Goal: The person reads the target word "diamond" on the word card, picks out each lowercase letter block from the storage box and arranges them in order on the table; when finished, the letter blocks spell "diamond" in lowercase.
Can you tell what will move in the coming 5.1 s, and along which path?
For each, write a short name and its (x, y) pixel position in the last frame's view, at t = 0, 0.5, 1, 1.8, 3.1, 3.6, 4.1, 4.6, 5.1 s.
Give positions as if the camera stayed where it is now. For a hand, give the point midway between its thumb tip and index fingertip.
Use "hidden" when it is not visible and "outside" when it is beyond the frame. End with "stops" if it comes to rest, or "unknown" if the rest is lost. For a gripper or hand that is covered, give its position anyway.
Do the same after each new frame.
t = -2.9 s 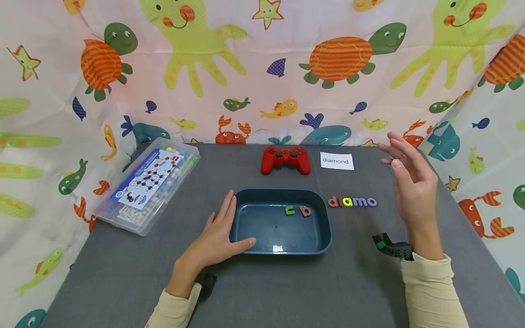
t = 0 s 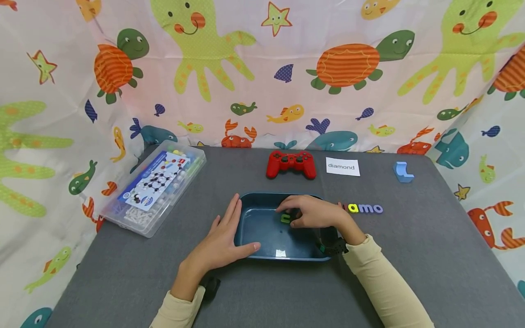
green letter n block: (285, 218) (284, 222) (283, 224) (285, 227) (312, 195) (330, 194) (349, 191) (365, 191) (377, 194)
right hand: (285, 219) (284, 225) (281, 227) (284, 226) (311, 197) (329, 196) (348, 193) (362, 192) (375, 194)

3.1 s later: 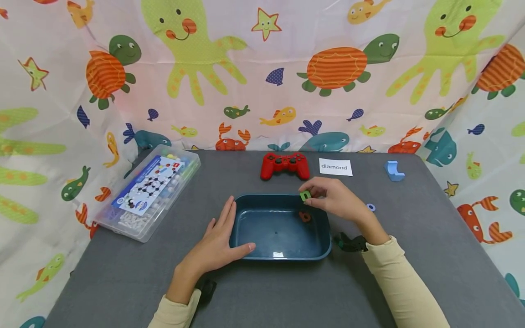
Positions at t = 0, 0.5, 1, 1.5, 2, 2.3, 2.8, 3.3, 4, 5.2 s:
green letter n block: (305, 195) (323, 194) (341, 191) (357, 190) (369, 193) (374, 192) (384, 196) (384, 202) (382, 207) (380, 208)
right hand: (304, 197) (322, 196) (340, 192) (354, 191) (367, 193) (373, 194) (382, 197) (383, 203) (381, 206) (389, 191)

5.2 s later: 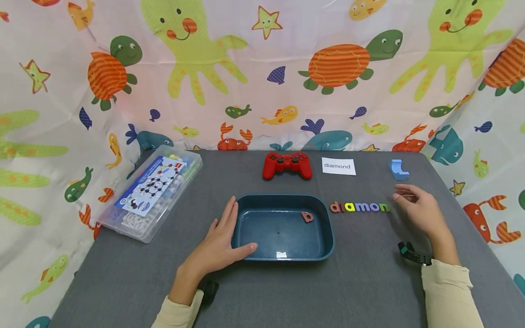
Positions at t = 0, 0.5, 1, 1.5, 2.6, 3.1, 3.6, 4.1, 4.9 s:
reddish-brown letter d block: (308, 217) (308, 217) (308, 217) (308, 217) hidden hidden (293, 223) stops
right hand: (393, 190) (404, 159) (369, 149) (322, 155) (286, 207) (287, 212) (288, 222) (289, 229) (289, 227)

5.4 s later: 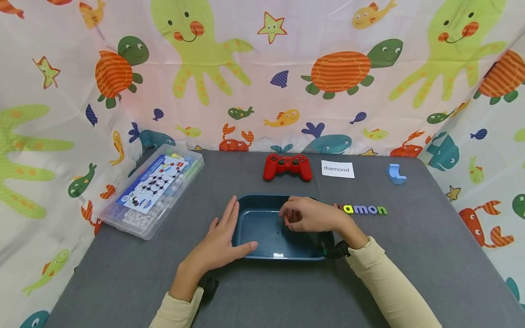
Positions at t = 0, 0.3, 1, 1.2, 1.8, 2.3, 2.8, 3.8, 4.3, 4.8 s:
reddish-brown letter d block: (288, 220) (292, 215) (308, 206) (317, 202) (339, 194) (358, 191) (373, 192) (396, 207) (394, 211) (393, 210)
right hand: (287, 221) (291, 218) (310, 206) (317, 202) (339, 195) (355, 192) (371, 192) (393, 206) stops

